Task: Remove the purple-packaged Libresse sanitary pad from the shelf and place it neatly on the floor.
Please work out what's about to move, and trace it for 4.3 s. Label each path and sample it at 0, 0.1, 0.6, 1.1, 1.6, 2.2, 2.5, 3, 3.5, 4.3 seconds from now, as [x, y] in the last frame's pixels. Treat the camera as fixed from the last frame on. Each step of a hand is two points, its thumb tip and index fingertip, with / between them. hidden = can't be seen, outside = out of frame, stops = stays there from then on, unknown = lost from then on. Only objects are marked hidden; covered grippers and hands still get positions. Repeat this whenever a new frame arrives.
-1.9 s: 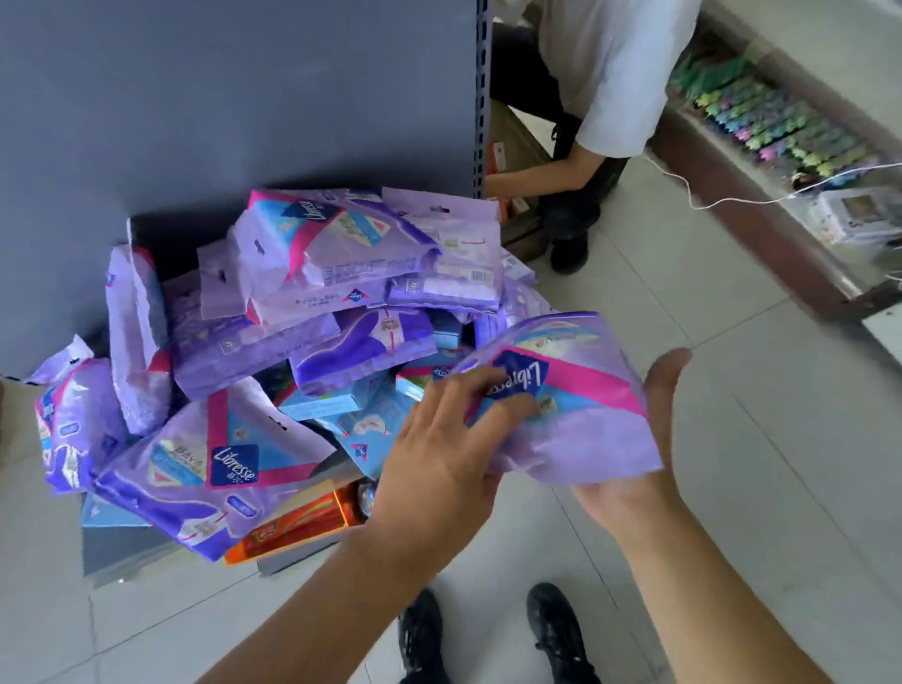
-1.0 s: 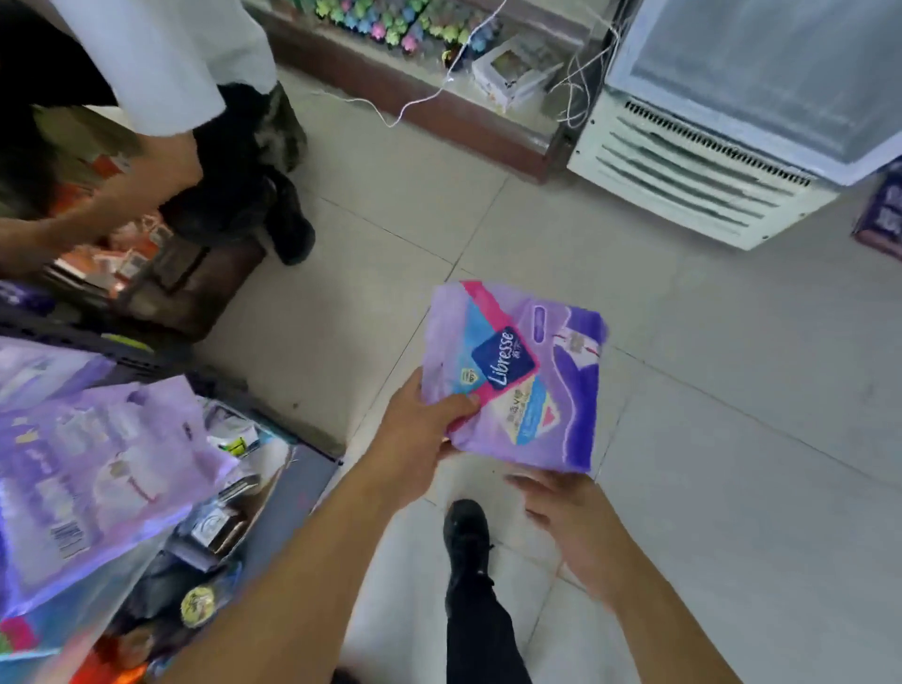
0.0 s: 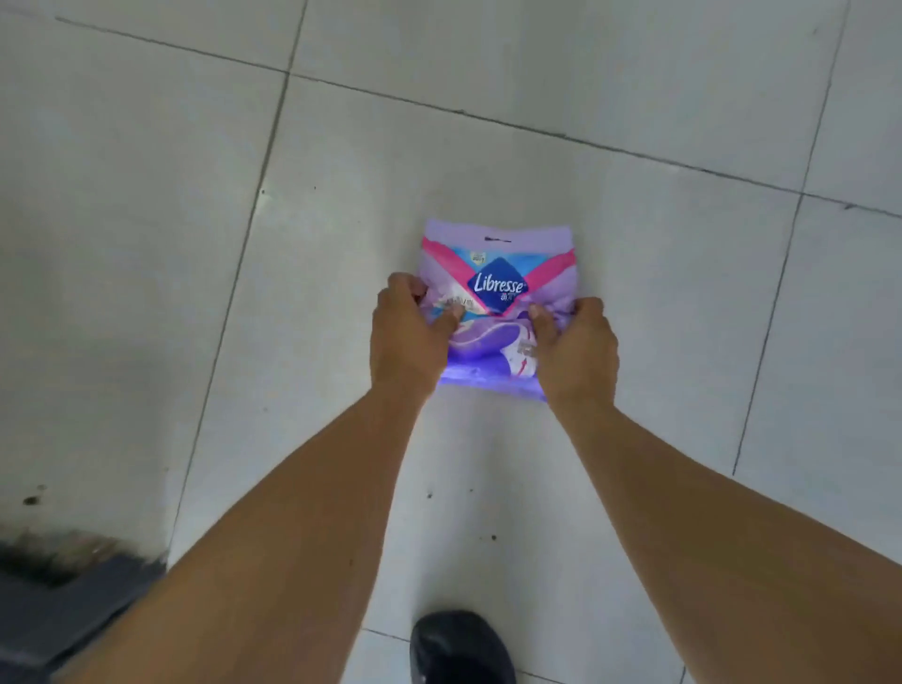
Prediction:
purple Libresse pad pack: [498, 306] [496, 312] [493, 325] [493, 325] [493, 325] [493, 325] [493, 325] [493, 325] [493, 325] hidden
purple Libresse pad pack: hidden hidden hidden hidden hidden hidden hidden outside [471, 427] [403, 428]
left hand: [460, 312]/[427, 298] [455, 308]/[423, 296] [262, 359]/[256, 323] unknown
right hand: [538, 308]/[564, 316] [536, 305]/[562, 314] [471, 382]/[502, 355] unknown

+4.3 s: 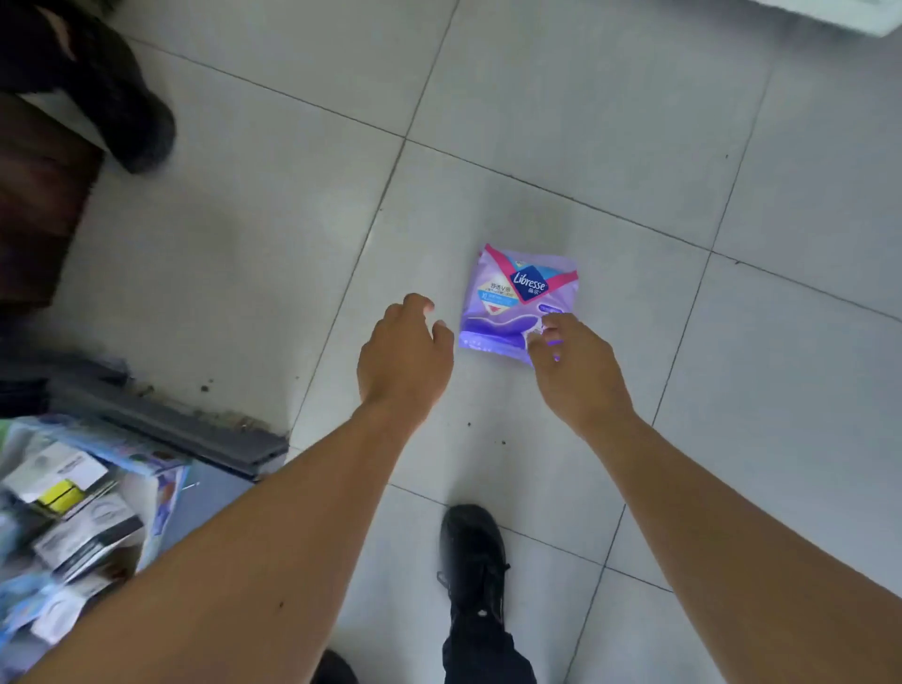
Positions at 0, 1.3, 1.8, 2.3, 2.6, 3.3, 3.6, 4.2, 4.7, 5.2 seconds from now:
purple Libresse pad pack: hidden hidden hidden [316, 641] [467, 520] [491, 392] [486, 397] stops
purple Libresse pad pack: [321, 183] [321, 183] [321, 183] [321, 183] [321, 183] [321, 183] [321, 183] [321, 183] [334, 155] [448, 307]

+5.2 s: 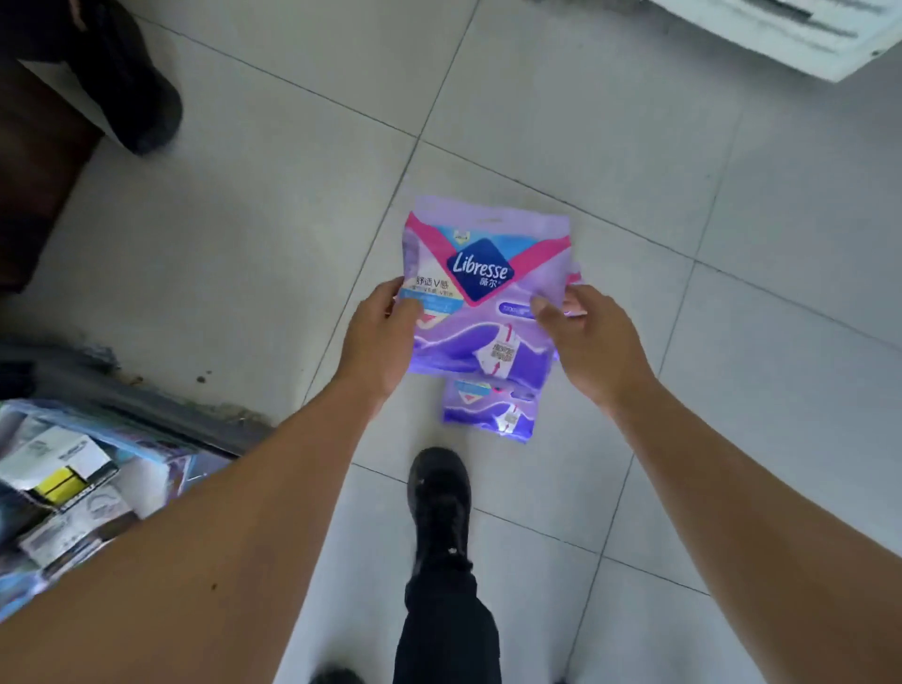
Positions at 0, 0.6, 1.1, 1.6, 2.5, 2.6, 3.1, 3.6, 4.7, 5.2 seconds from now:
purple Libresse pad pack: [486, 293] [504, 372] [495, 393] stops
purple Libresse pad pack: hidden hidden hidden hidden hidden hidden [283, 521] [660, 508] [591, 329] [610, 346]
left hand: [412, 298]/[427, 288] [473, 376]/[460, 372] [472, 384]/[462, 364] unknown
right hand: [533, 299]/[537, 304] [537, 388]/[542, 374] [546, 415]/[555, 379] unknown

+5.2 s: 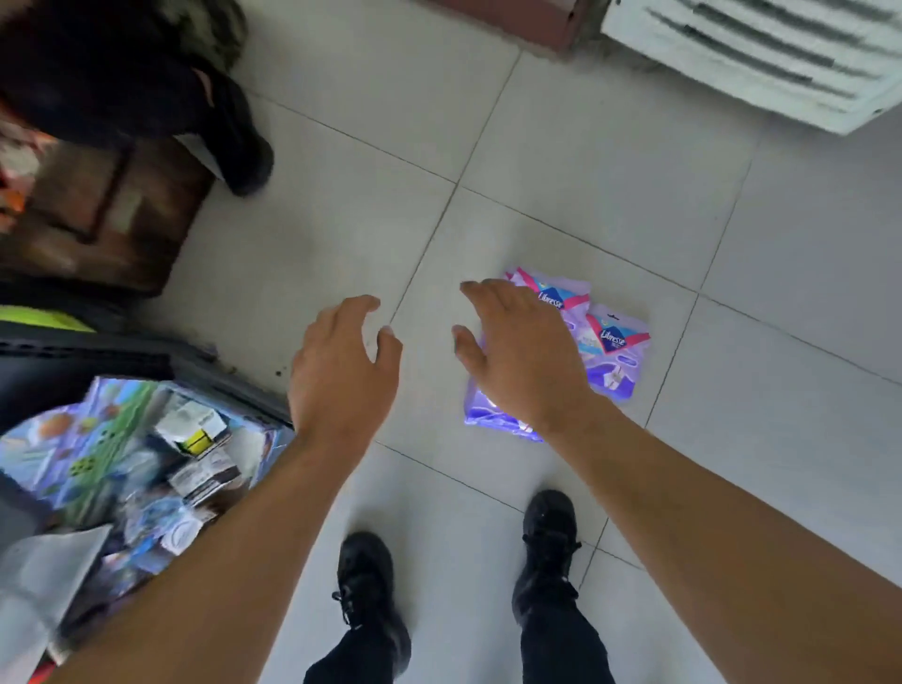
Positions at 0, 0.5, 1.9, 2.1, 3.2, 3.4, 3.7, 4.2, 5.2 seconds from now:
purple Libresse pad pack: outside outside outside [439, 452] [595, 337] [605, 336] stops
left hand: [382, 325]/[376, 297] outside outside [324, 572]/[238, 443] [557, 340]/[549, 311] [556, 333]/[550, 303] [515, 348]/[510, 313] [13, 591]/outside unknown
right hand: [462, 326]/[470, 299] outside outside [451, 524]/[507, 449] [614, 344]/[647, 337] [645, 343]/[670, 328] [588, 375]/[592, 351] [174, 536]/[204, 408] outside

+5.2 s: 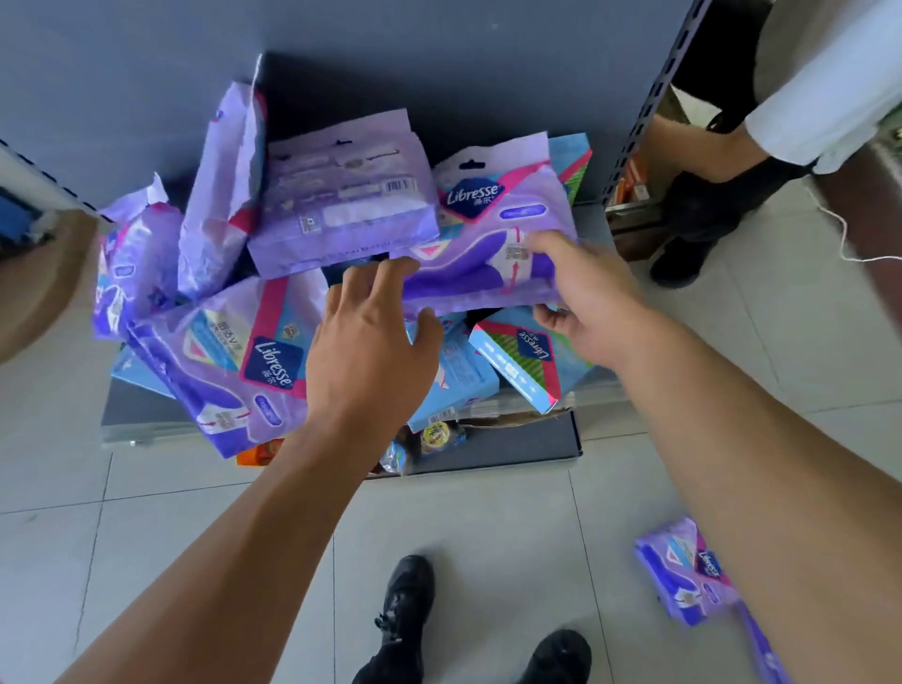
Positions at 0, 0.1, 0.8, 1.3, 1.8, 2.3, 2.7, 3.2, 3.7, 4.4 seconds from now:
purple Libresse pad pack: [688, 570] [688, 570] [688, 570] [688, 570] [692, 561] [674, 554] stops
purple Libresse pad pack: [486, 228] [531, 231] [900, 528] outside [717, 649] [706, 650] stops
purple Libresse pad pack: [342, 197] [342, 197] [342, 197] [342, 197] [342, 197] [342, 197] [342, 197] [342, 197] [342, 197] [729, 296]
left hand: [424, 307]/[411, 260] [440, 296]/[425, 255] [870, 549]/[836, 470] [764, 648]/[750, 611] [686, 572]/[686, 525] [714, 568]/[722, 529] [860, 595]/[868, 552] [619, 347]/[613, 296] [416, 320]/[400, 280] [620, 323]/[591, 318]
right hand: [521, 239]/[528, 255] [579, 246]/[572, 249] outside outside [717, 667]/[722, 676] [751, 668]/[775, 677] [870, 634]/[877, 605] [646, 369]/[666, 311] [437, 304]/[450, 229] [724, 356]/[735, 327]

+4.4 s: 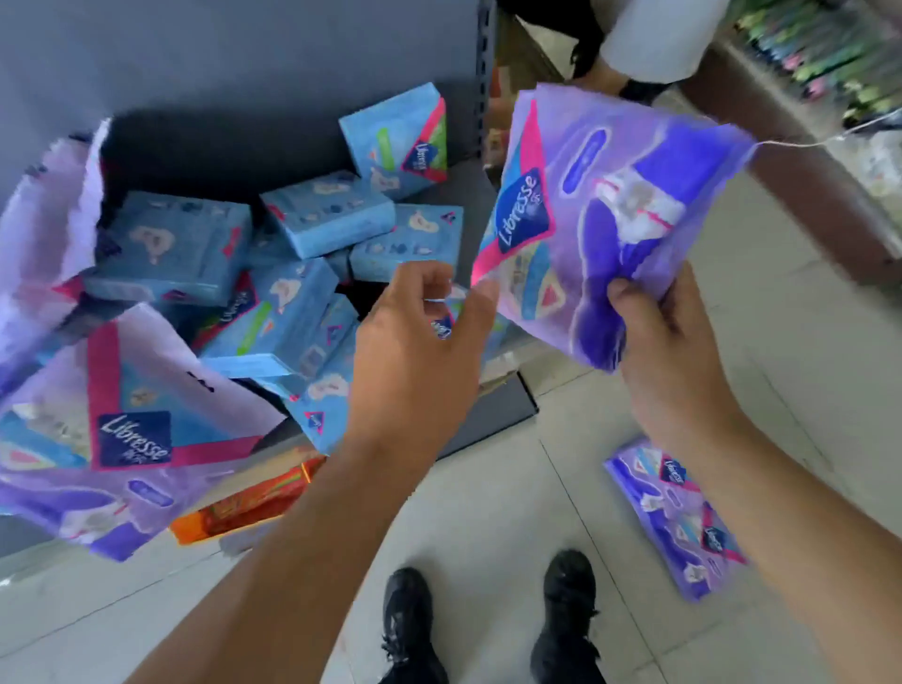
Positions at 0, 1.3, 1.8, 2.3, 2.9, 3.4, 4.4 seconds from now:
purple Libresse pad pack: [599, 219] [854, 596] [728, 547] hidden hidden hidden [711, 549]
purple Libresse pad pack: [124, 434] [124, 434] [124, 434] [124, 434] [124, 434] [121, 423] [258, 510]
left hand: [493, 280]/[465, 283] [846, 560]/[825, 540] [714, 527]/[705, 513] [819, 421]/[805, 395] [454, 398]/[424, 357] [14, 522]/outside [139, 652]/[167, 604]
right hand: [613, 283]/[615, 249] [893, 617]/[871, 629] [738, 565]/[745, 581] [868, 466]/[861, 444] [505, 388]/[491, 318] [126, 470]/[140, 398] [265, 606]/[316, 539]

